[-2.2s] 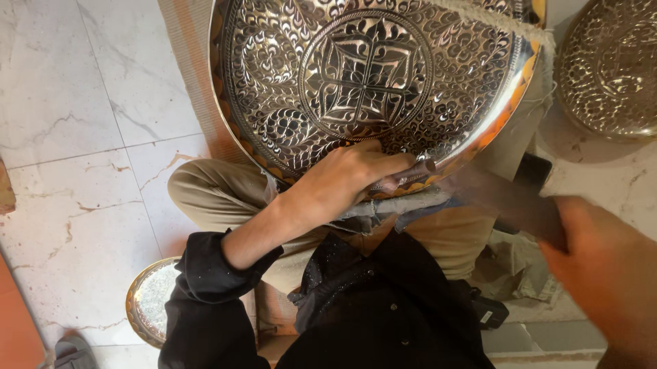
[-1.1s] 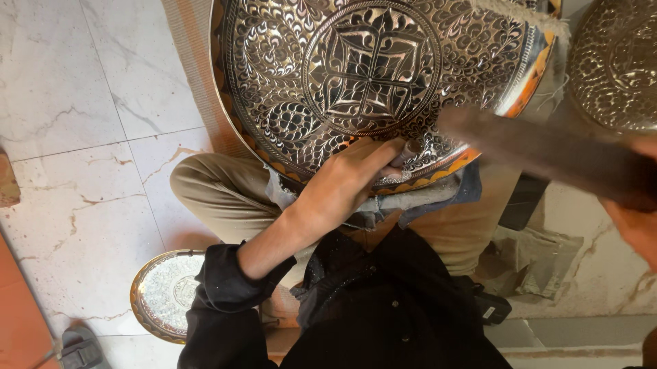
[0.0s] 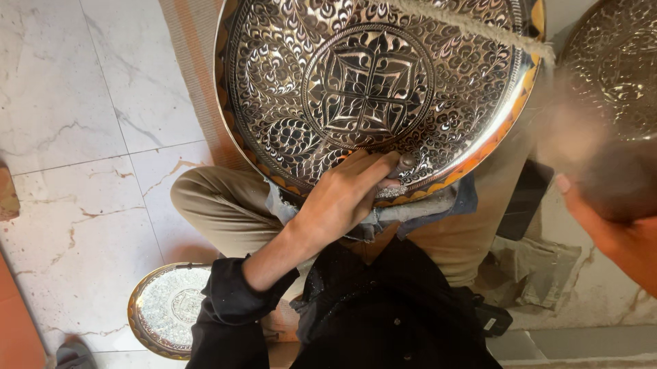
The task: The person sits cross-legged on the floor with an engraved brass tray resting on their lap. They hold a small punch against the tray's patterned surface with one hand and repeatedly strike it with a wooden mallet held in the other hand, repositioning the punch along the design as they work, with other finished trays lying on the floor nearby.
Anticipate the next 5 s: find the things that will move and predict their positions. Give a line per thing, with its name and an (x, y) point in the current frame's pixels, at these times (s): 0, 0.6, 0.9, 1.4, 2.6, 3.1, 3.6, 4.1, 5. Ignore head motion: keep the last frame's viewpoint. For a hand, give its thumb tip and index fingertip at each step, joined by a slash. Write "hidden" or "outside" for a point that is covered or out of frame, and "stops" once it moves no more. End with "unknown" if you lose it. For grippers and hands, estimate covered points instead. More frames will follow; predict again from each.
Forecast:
dark wooden mallet stick: (597, 154) (523, 180) (600, 145) (531, 181) (567, 120) (520, 158) (520, 152) (589, 138) (603, 113)
small metal punch: (402, 165) (401, 167) (403, 171) (406, 171) (394, 160) (391, 158) (389, 162) (395, 158) (398, 158)
left hand: (370, 186)/(393, 163) (367, 187)/(394, 165) (367, 192)/(398, 164) (367, 191)/(402, 162) (384, 178)/(389, 154) (385, 176)/(386, 150) (386, 175)/(386, 150) (383, 175)/(387, 153) (381, 177)/(389, 152)
right hand: (568, 201)/(576, 193) (560, 207)/(562, 188) (559, 200)/(567, 189) (565, 209)/(567, 191) (574, 182)/(578, 159) (566, 180)/(571, 159) (577, 178)/(579, 161) (594, 201)/(586, 183) (569, 187)/(574, 183)

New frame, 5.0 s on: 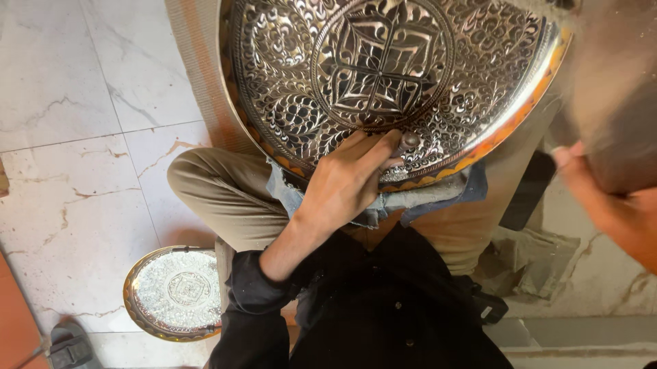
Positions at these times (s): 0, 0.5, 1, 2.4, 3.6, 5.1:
dark wooden mallet stick: (616, 103) (630, 88) (510, 148) (493, 141) (482, 147) (447, 150)
small metal punch: (404, 142) (392, 143) (380, 142) hidden hidden hidden
left hand: (385, 162)/(396, 137) (384, 163)/(391, 136) (384, 156)/(381, 140) (378, 159)/(376, 139) (373, 159)/(372, 140) (359, 168)/(368, 155)
right hand: (575, 178)/(580, 174) (569, 158)/(577, 136) (567, 183)/(567, 155) (568, 162)/(567, 141) (550, 177)/(555, 147) (498, 165)/(505, 138)

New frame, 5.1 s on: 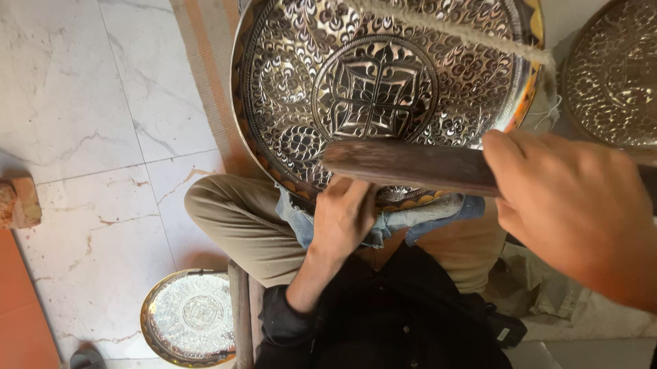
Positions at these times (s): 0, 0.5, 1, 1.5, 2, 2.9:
dark wooden mallet stick: (447, 169) (476, 99) (465, 125) (435, 165) (426, 163) (431, 163)
small metal punch: hidden (383, 164) (356, 174) hidden hidden hidden
left hand: (364, 189)/(373, 176) (376, 184)/(377, 168) (373, 182)/(361, 169) (370, 193)/(365, 180) stops
right hand: (497, 182)/(500, 156) (482, 170)/(488, 149) (522, 157)/(531, 140) (500, 165)/(498, 139) (508, 171)/(510, 153) (512, 177)/(511, 152)

